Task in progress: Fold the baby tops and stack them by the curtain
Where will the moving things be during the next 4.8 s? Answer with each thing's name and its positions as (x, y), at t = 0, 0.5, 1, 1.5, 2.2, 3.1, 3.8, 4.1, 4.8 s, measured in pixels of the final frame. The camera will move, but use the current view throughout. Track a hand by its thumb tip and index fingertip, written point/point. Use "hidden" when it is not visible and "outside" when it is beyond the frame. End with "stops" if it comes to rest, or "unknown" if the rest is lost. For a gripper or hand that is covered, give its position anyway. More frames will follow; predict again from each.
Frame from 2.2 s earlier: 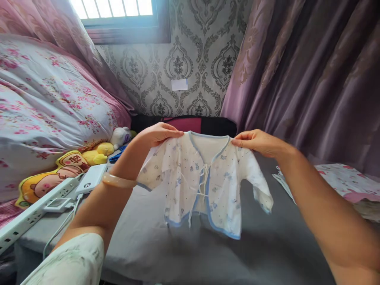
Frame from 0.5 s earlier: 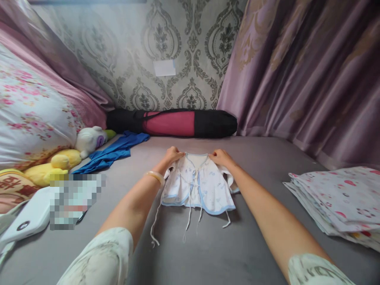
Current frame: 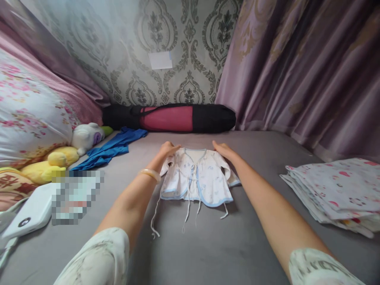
left hand: (181, 147)/(175, 151) (157, 166)/(153, 169) (152, 165)/(148, 168) (148, 162)/(146, 153) (145, 159)/(146, 149) (167, 158)/(169, 154) (192, 181)/(192, 179) (187, 189)/(184, 183) (181, 182)/(181, 188)
right hand: (211, 143)/(213, 152) (227, 172)/(236, 175) (232, 175)/(236, 176) (242, 166)/(248, 155) (250, 162)/(247, 156) (227, 161)/(226, 156) (197, 186)/(198, 181) (201, 190)/(200, 181) (201, 175)/(201, 177)

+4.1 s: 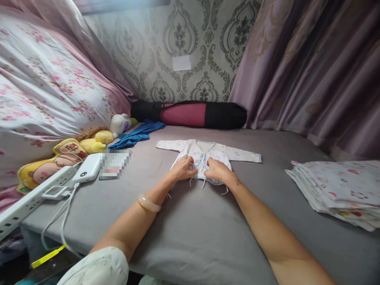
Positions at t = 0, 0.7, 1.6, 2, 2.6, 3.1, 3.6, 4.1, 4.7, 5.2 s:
left hand: (195, 170)/(194, 165) (191, 164)/(190, 169) (202, 175)/(202, 180) (179, 174)/(183, 165) (176, 172)/(180, 166) (174, 173)/(180, 169) (175, 177)/(188, 168) (172, 178)/(186, 177) (174, 170)/(178, 174) (199, 162)/(195, 169)
right hand: (207, 172)/(207, 166) (208, 161)/(208, 162) (201, 160)/(200, 161) (207, 151)/(204, 154) (200, 153)/(200, 151) (205, 150)/(201, 147) (189, 146)/(189, 144) (184, 147)/(188, 142) (216, 142)/(213, 140) (225, 173)/(231, 183)

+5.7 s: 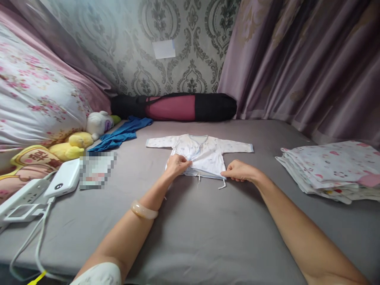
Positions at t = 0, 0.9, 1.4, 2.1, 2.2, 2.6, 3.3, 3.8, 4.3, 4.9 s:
left hand: (191, 162)/(188, 166) (195, 158)/(193, 161) (192, 160)/(193, 160) (191, 163)/(191, 166) (191, 163)/(191, 166) (191, 163)/(191, 166) (191, 163)/(191, 166) (191, 163)/(189, 165) (184, 157)/(184, 150) (178, 154)/(175, 153)
right hand: (222, 175)/(231, 178) (203, 147)/(198, 145) (204, 142)/(201, 141) (198, 145)/(199, 144) (197, 145)/(199, 144) (205, 141)/(205, 139) (197, 141)/(202, 137) (197, 160)/(200, 152) (192, 167)/(191, 156) (205, 151)/(200, 147)

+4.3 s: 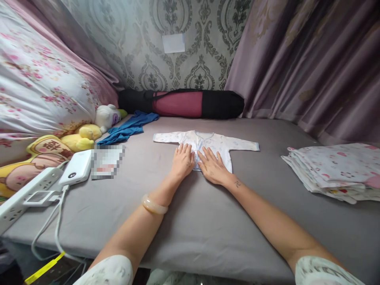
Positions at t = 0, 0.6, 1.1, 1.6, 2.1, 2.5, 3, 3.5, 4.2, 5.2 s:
left hand: (192, 153)/(191, 146) (186, 150)/(183, 149) (178, 176)/(170, 174) (164, 156)/(160, 158) (193, 151)/(194, 148) (200, 162)/(199, 152) (208, 148)/(209, 145) (212, 150)/(210, 144) (213, 154)/(208, 147) (214, 152)/(210, 150)
right hand: (200, 163)/(198, 152) (214, 147)/(208, 144) (229, 164)/(224, 165) (232, 163)/(228, 165) (216, 156)/(212, 155) unknown

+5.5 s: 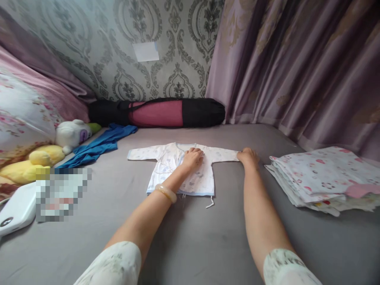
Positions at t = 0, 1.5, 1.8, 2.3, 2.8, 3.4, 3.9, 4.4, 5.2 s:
left hand: (202, 158)/(203, 156) (209, 157)/(208, 150) (192, 161)/(192, 154) (186, 166)/(189, 161) (182, 164)/(184, 160) (184, 165)/(186, 158) (178, 163)/(182, 157) (172, 160)/(178, 159) (146, 155)/(146, 152)
right hand: (241, 153)/(241, 153) (215, 137)/(216, 135) (212, 139)/(213, 137) (200, 140)/(202, 136) (190, 145)/(188, 143) (195, 152)/(203, 146) (182, 153)/(185, 147) (177, 153)/(179, 145) (159, 153)/(163, 146)

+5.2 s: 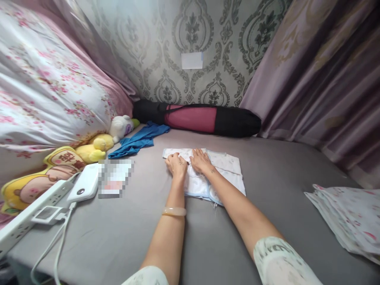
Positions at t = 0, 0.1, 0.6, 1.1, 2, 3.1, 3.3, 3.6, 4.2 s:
left hand: (179, 157)/(179, 154) (177, 157)/(174, 154) (171, 157)/(166, 157) (170, 147)/(170, 146) (186, 141)/(184, 144) (198, 162)/(198, 153) (200, 162)/(200, 155) (203, 160)/(202, 154) (209, 161)/(209, 155)

